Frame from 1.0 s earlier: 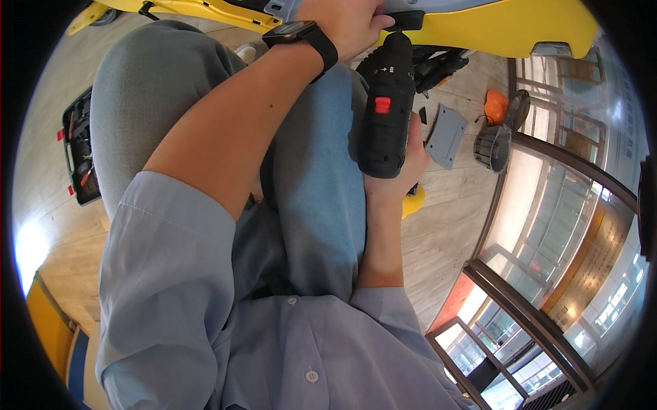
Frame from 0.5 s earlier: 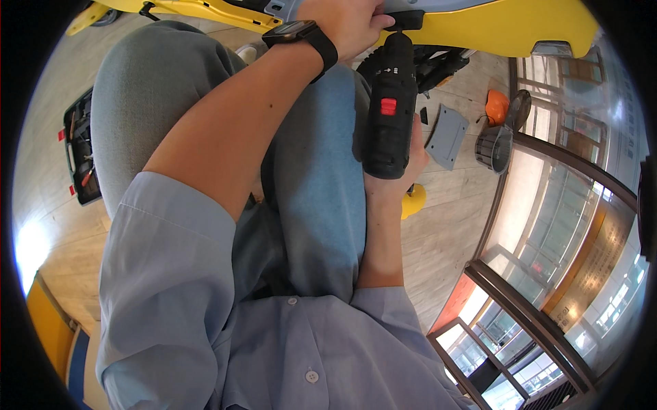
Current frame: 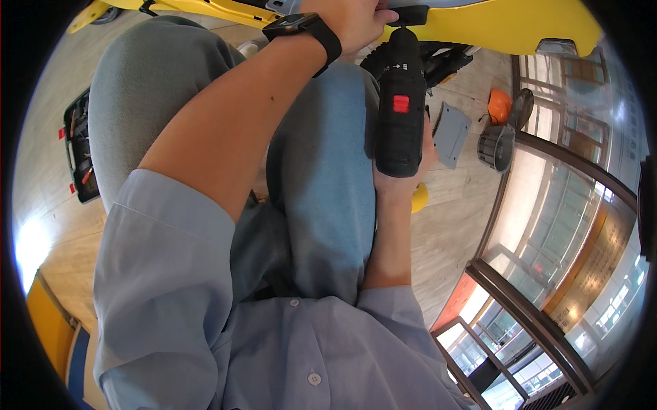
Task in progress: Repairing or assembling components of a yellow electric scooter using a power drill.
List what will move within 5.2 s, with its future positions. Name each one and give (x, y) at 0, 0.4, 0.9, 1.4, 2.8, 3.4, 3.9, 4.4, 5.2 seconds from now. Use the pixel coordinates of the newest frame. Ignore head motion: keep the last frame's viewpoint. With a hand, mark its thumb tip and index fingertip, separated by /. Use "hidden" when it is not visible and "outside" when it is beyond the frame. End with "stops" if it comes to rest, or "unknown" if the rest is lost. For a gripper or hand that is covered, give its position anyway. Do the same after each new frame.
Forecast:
black cordless power drill: (400, 105) (391, 102) (402, 104) (393, 101) (420, 153) (411, 160) (468, 199) (496, 254) (494, 254)
left hand: (393, 15)/(376, 9) (393, 14)/(376, 10) (395, 15)/(377, 12) (391, 13)/(373, 10) (370, 34)/(366, 16) (369, 22)/(344, 7) (435, 79)/(433, 68) (534, 307)/(559, 275) (604, 295)/(610, 260)
right hand: (387, 118)/(401, 104) (383, 113)/(401, 104) (381, 115)/(403, 101) (382, 114)/(399, 104) (396, 156)/(418, 150) (413, 168)/(423, 156) (448, 227)/(440, 195) (474, 291)/(466, 278) (470, 298)/(463, 287)

